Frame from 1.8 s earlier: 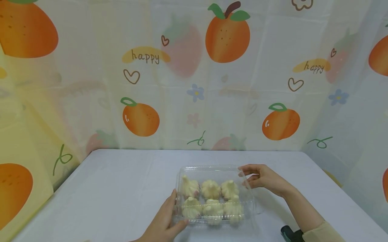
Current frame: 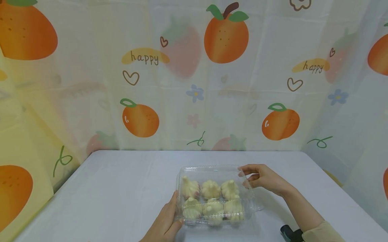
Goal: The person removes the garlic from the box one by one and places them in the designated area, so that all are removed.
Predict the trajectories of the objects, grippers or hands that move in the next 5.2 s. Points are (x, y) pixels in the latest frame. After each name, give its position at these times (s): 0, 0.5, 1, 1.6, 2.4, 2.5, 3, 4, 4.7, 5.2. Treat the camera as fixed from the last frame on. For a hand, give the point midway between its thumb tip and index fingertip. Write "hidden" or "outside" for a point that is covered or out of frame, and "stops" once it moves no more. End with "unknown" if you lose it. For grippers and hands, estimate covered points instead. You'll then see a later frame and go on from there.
clear plastic hinged box lid: (214, 188) (214, 188) (214, 189) (216, 187) (212, 144) (208, 161) stops
left hand: (176, 202) (176, 202) (175, 202) (175, 202) (176, 202) (176, 202) (177, 200) (182, 187) (192, 182) (196, 190)

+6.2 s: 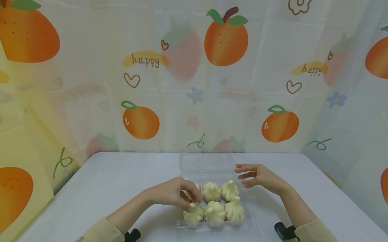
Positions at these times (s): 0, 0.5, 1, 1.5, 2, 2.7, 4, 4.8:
white garlic bulb: (193, 214) (193, 214) (194, 213) (194, 211) (195, 208) (191, 193) (156, 161) (153, 166)
left hand: (193, 205) (192, 207) (193, 205) (194, 202) (195, 198) (188, 183) (151, 151) (150, 156)

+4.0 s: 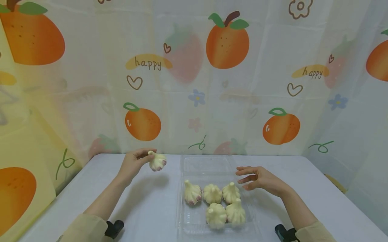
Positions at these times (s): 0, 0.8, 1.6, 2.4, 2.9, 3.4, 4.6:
white garlic bulb: (158, 162) (155, 168) (153, 175) stops
left hand: (153, 153) (151, 158) (151, 164) (152, 167) (152, 167) (153, 162) (188, 163)

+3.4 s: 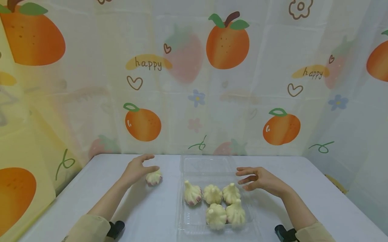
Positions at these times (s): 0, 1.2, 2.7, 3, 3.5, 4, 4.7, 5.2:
left hand: (153, 162) (188, 164) (216, 209) (215, 210) stops

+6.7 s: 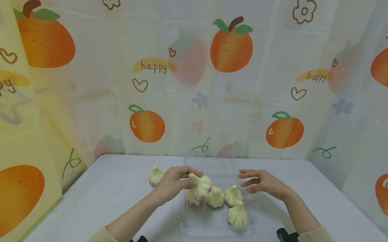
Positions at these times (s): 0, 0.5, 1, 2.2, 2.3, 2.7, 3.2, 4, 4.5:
white garlic bulb: (202, 186) (188, 173) (167, 160) (139, 164) (138, 165) (137, 171) (138, 175) (138, 177) (140, 178)
left hand: (196, 180) (182, 167) (161, 155) (134, 158) (133, 159) (132, 164) (133, 168) (134, 170) (136, 172)

